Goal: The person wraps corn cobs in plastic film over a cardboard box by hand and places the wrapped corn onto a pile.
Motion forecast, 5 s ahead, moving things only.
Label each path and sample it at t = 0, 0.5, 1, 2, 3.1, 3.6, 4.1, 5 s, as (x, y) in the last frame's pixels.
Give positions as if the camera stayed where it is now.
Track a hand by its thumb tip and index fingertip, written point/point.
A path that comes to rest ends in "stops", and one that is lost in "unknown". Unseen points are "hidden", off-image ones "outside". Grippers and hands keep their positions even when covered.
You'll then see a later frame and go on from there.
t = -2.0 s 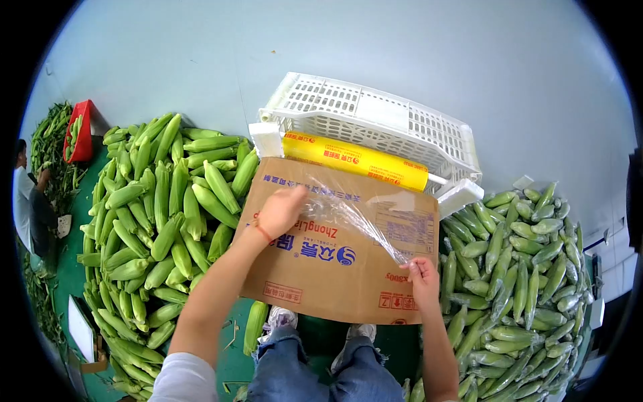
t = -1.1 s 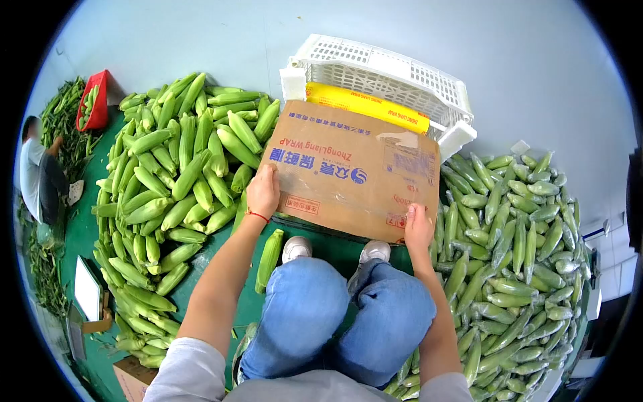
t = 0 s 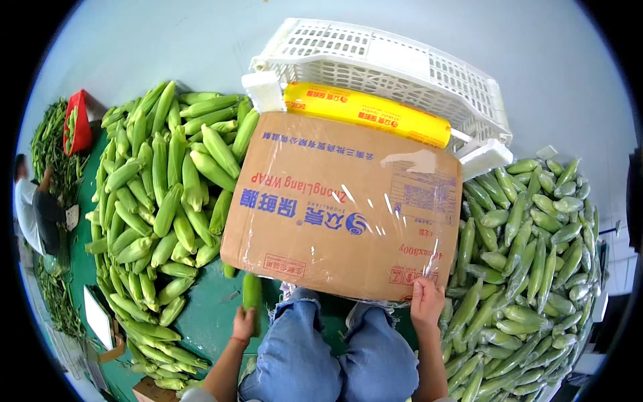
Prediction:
green corn cob: (252, 299) (376, 261) (349, 244) (341, 268) (396, 305) (495, 274) hidden hidden
left hand: (252, 310)/(247, 303) (330, 280)/(353, 254) (292, 267)/(291, 253) (355, 187)/(358, 148) (341, 282)/(350, 289) (394, 306)/(425, 277) (311, 299)/(323, 260) (243, 184)/(244, 176)
right hand: (416, 284)/(415, 283) (421, 291)/(422, 289) (370, 243)/(385, 230) (360, 285)/(366, 252) (460, 283)/(463, 277) (499, 266)/(488, 260) (504, 250)/(506, 237) (424, 164)/(433, 148)

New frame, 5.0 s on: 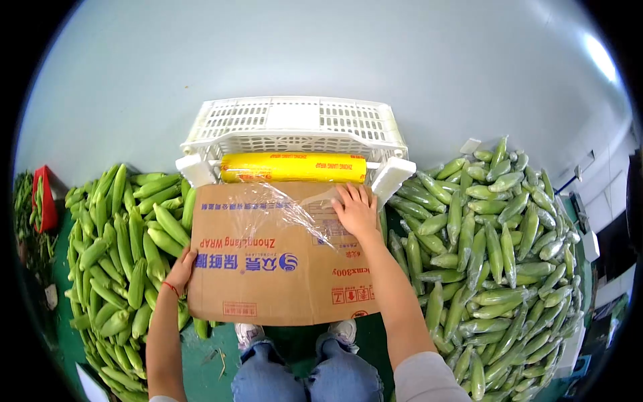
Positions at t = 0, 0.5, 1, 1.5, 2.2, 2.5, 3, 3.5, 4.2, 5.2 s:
green corn cob: hidden hidden hidden (184, 285) (184, 285) (191, 327) (293, 290) (263, 264) (255, 245) (268, 263)
left hand: (193, 250)/(194, 244) (199, 255)/(208, 250) (200, 250)/(200, 241) (240, 229)/(240, 224) (206, 316)/(187, 307) (197, 333)/(192, 326) (285, 303)/(300, 276) (231, 266)/(233, 263) (267, 232)/(269, 200) (239, 262)/(241, 257)
right hand: (335, 201)/(341, 185) (367, 223)/(378, 210) (375, 232)/(382, 229) (348, 251)/(351, 239) (363, 298)/(363, 300) (364, 299)/(363, 301) (365, 310)/(366, 308) (295, 267)/(303, 252) (276, 261)/(278, 235) (314, 301)/(312, 277)

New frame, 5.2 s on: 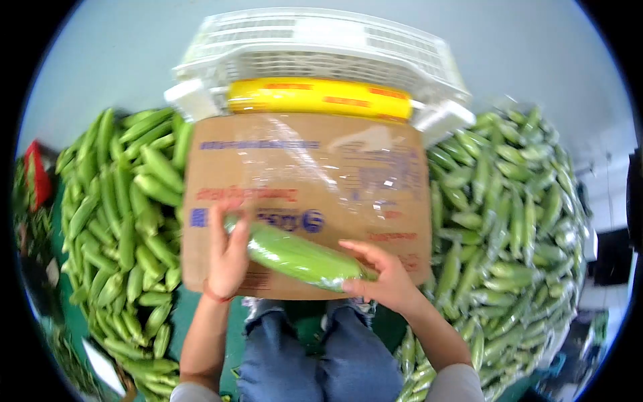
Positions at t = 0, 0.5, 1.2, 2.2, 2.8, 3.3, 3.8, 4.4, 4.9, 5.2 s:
green corn cob: (301, 257) (529, 253) hidden hidden hidden hidden hidden hidden hidden hidden
green corn cob: hidden hidden hidden (156, 242) (326, 250) (293, 222) (294, 200) (337, 278) (339, 267) (383, 266)
left hand: (241, 220)/(244, 212) (346, 315)/(342, 257) (242, 240)/(238, 208) (169, 248)/(151, 243) (279, 271)/(298, 241) (248, 192)/(252, 183) (293, 175)/(289, 129) (307, 227)/(311, 179) (249, 236)/(266, 226) (312, 311)/(308, 261)
right hand: (347, 278)/(341, 240) (465, 239)/(453, 191) (465, 191)/(465, 174) (395, 270)/(394, 272) (386, 278)/(385, 262) (315, 224)/(330, 204) (310, 223)/(311, 190) (356, 251)/(322, 292) (399, 256)/(403, 226) (463, 241)/(456, 188)

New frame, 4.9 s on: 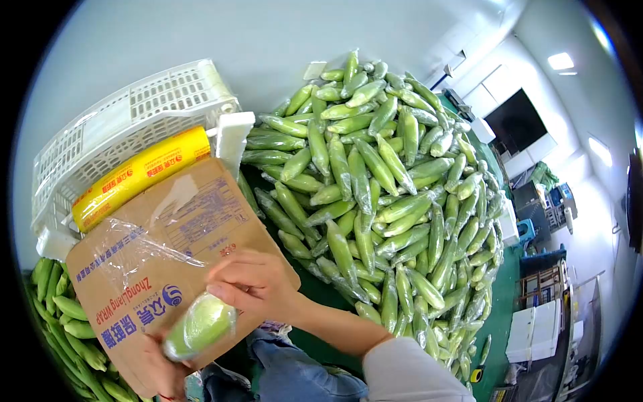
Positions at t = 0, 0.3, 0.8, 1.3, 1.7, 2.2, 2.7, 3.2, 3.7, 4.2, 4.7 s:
green corn cob: (201, 324) (219, 308) (434, 126) hidden hidden hidden hidden hidden hidden hidden hidden
green corn cob: (83, 351) (83, 351) (83, 351) (83, 351) (83, 351) (98, 329) (159, 303) (181, 317) (143, 302) (180, 327) (217, 304)
left hand: (137, 334)/(146, 318) (211, 368)/(179, 331) (165, 340)/(148, 314) (108, 302)/(104, 299) (97, 360)/(92, 363) (111, 364)/(87, 344) (174, 352)/(130, 327) (177, 332)/(159, 308) (137, 270)/(118, 231) (160, 320)/(131, 278) (148, 294)/(151, 281)
right hand: (212, 298)/(194, 274) (224, 268)/(209, 215) (422, 132)/(430, 137) (213, 247)/(210, 242) (252, 294)/(253, 295) (252, 305)/(250, 303) (179, 296)/(172, 273) (180, 298)/(188, 289) (166, 313)/(148, 281) (194, 307)/(194, 341) (253, 311)/(242, 274)

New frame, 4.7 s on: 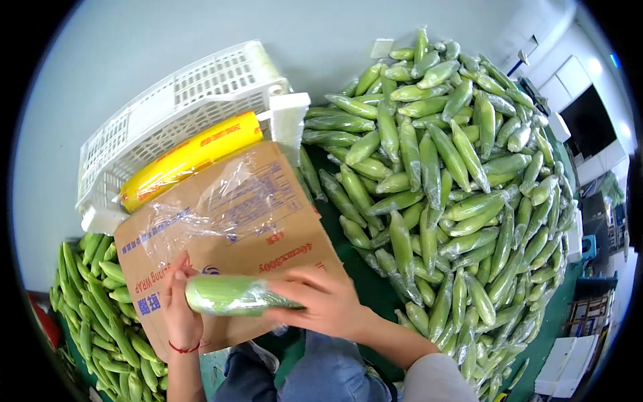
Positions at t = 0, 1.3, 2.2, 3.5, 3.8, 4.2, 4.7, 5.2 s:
green corn cob: (244, 295) (251, 228) (324, 158) hidden hidden hidden hidden hidden
green corn cob: (135, 352) (135, 352) (135, 352) (135, 352) (139, 344) (185, 336) (196, 294) (212, 311)
left hand: (180, 274)/(187, 261) (246, 249)/(242, 230) (231, 283)/(230, 250) (166, 360)/(156, 357) (148, 347)/(136, 348) (186, 367)/(160, 340) (196, 331)/(175, 310) (205, 324)/(190, 298)
right hand: (277, 312)/(268, 273) (302, 131)/(291, 119) (325, 159)/(327, 143) (307, 283)/(308, 282) (302, 284)/(303, 284) (301, 291)/(302, 288) (218, 282)/(218, 261) (216, 283)/(234, 276)

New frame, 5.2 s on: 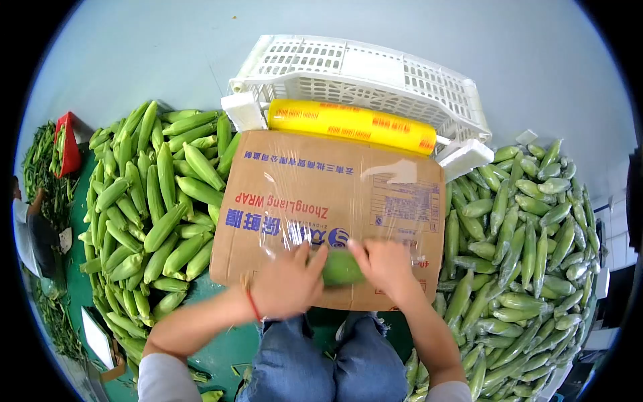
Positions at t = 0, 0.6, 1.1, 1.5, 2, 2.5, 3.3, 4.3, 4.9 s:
green corn cob: (337, 267) (312, 259) (340, 266) (333, 252) (404, 267) (476, 234) hidden hidden hidden
green corn cob: (165, 227) (165, 227) (165, 227) (165, 227) (165, 227) (165, 227) (165, 227) (352, 256) (324, 233)
left hand: (319, 274)/(318, 243) (326, 188)/(332, 158) (313, 206)/(322, 168) (262, 198)/(281, 208) (353, 289)/(358, 273) (344, 275)/(346, 235) (245, 283)/(246, 282) (340, 273)/(363, 243) (301, 207)/(302, 202)
right hand: (353, 245)/(367, 248) (333, 283)/(332, 241) (367, 259)/(311, 281) (352, 293)/(365, 246) (447, 220)/(439, 186) (476, 238)/(465, 233) (417, 277)/(418, 276) (401, 294)/(404, 283) (359, 227)/(367, 225)

